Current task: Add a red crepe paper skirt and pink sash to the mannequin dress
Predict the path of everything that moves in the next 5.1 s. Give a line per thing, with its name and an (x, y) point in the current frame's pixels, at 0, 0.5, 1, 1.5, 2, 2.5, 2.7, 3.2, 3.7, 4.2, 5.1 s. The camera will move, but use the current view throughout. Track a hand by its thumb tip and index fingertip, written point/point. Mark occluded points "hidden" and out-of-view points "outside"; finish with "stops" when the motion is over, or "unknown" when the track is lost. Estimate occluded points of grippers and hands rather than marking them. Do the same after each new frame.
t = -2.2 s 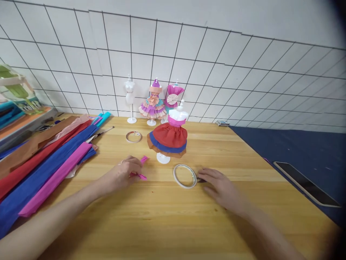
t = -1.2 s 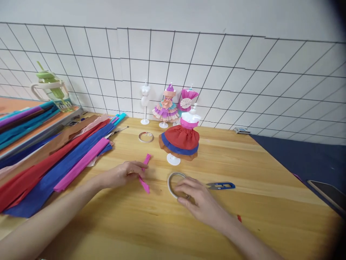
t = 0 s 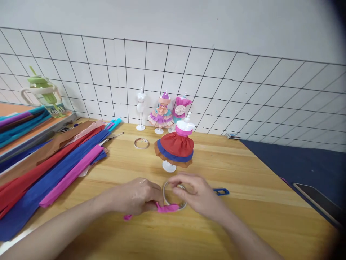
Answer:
pink crepe paper strip: (158, 207) (171, 202) (172, 180) (168, 180) (172, 185) (184, 185) (182, 185) (181, 193) (143, 198) stops
white tape roll: (175, 195) (177, 196) (176, 194) (176, 194) (176, 194) (176, 194) (176, 194) (176, 194) (177, 194) (193, 211) (192, 214)
left hand: (159, 207)/(163, 213) (169, 195)/(174, 203) (165, 172)/(173, 180) (161, 174)/(170, 182) (169, 186)/(172, 187) (172, 196)/(167, 193) (173, 194)/(166, 193) (158, 194)/(153, 197) (164, 199)/(174, 200) (185, 213)/(184, 215) (186, 220)/(182, 219)
right hand: (174, 187)/(168, 187) (170, 199)/(164, 194) (195, 134)/(189, 133) (191, 128)/(186, 127) (176, 194)/(172, 192) (194, 190)/(190, 181) (198, 187)/(200, 185) (205, 190)/(203, 191) (190, 207)/(187, 210) (209, 212)/(204, 211) (204, 222)/(196, 215)

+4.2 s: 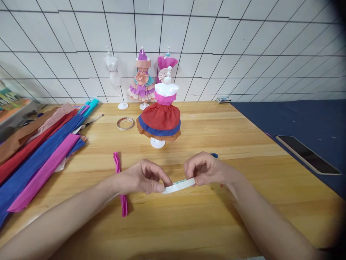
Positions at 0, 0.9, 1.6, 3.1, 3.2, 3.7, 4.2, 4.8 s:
white tape roll: (179, 185) (177, 188) (176, 183) (172, 171) (170, 171) (169, 174) (162, 167) (164, 154)
blue thread snips: (214, 155) (214, 155) (214, 155) (214, 155) (214, 155) (214, 155) (203, 160) (180, 174)
left hand: (168, 192)/(170, 190) (168, 199)/(167, 196) (163, 181)/(167, 186) (159, 177)/(157, 184) (158, 176)/(155, 182) (159, 177)/(155, 182) (153, 173)/(151, 175) (156, 167)/(150, 172)
right hand: (194, 184)/(191, 182) (189, 195)/(182, 188) (185, 186)/(184, 186) (178, 177)/(174, 179) (178, 175)/(173, 176) (182, 171)/(178, 174) (208, 162)/(204, 161) (177, 173)/(177, 173)

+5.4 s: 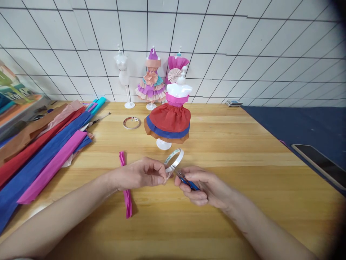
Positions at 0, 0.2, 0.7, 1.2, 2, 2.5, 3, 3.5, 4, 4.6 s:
white tape roll: (174, 160) (173, 160) (172, 160) (172, 160) (165, 158) (164, 160) (165, 160) (165, 161) (167, 164) (172, 167)
blue thread snips: (185, 181) (185, 181) (182, 187) (180, 187) (181, 194) (190, 179) (177, 186) (182, 195) stops
left hand: (172, 181)/(162, 186) (172, 180)/(162, 184) (171, 180)/(163, 185) (170, 180)/(164, 183) (159, 169)/(160, 177) (151, 173)/(157, 179) (151, 174)/(155, 179) (149, 172)/(154, 179) (152, 176)/(155, 183) (155, 177)/(157, 184)
right hand: (183, 178)/(179, 184) (182, 180)/(177, 185) (181, 186)/(176, 191) (178, 184)/(177, 191) (171, 186)/(173, 190) (192, 178)/(188, 173) (185, 189)/(187, 190) (188, 197)/(190, 201) (190, 167)/(195, 176) (188, 170)/(190, 176)

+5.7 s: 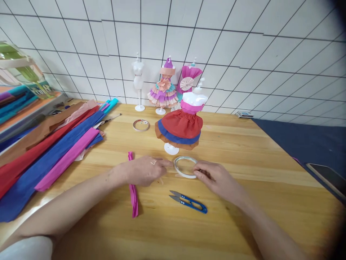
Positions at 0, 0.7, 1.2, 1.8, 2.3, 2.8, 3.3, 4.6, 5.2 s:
pink crepe paper strip: (133, 188) (133, 188) (131, 184) (168, 177) (179, 160) (191, 154) (188, 161) (182, 168) (195, 182)
white tape roll: (187, 167) (194, 162) stops
left hand: (155, 171)/(157, 179) (145, 146)/(144, 150) (144, 139)/(142, 141) (163, 144)/(157, 150) (167, 147)/(161, 153) (157, 132)/(154, 139) (160, 136)/(156, 144) (155, 154)/(177, 148) (155, 159)/(169, 145)
right hand: (195, 169)/(195, 177) (179, 198)/(174, 201) (145, 207)/(134, 215) (175, 156)/(177, 157) (189, 151)/(188, 142) (209, 145)/(205, 137) (205, 151)/(197, 148) (183, 156)/(184, 165) (176, 167)/(172, 173)

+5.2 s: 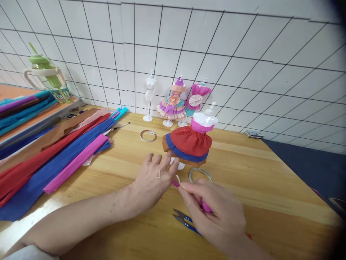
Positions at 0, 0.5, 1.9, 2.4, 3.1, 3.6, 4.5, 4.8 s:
pink crepe paper strip: (204, 206) (194, 206) (178, 180) (194, 199) (191, 208) (193, 207) (189, 203) (189, 200)
left hand: (161, 173)/(176, 160) (174, 185)/(184, 173) (169, 175)/(168, 173) (173, 188)/(170, 190) (164, 192)/(167, 196) (165, 194)/(171, 196) (164, 196)/(167, 203) (164, 198)/(165, 202)
right hand: (184, 186)/(180, 192) (183, 195)/(183, 210) (177, 193)/(165, 168) (178, 185)/(168, 187) (182, 193)/(174, 204) (179, 190)/(181, 211) (178, 193)/(181, 206) (175, 197)/(180, 203)

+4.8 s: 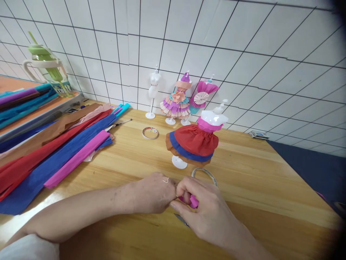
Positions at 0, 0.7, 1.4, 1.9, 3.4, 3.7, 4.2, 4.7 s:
pink crepe paper strip: (194, 201) (196, 202) (193, 203) (203, 205) (215, 142) (214, 137) (212, 137) (210, 134)
right hand: (179, 197)/(184, 204) (187, 199)/(187, 205) (180, 216)/(191, 206) (194, 198)/(205, 196) (235, 149)/(230, 157) (231, 139)/(229, 149) (225, 140)/(221, 146) (226, 137)/(223, 143)

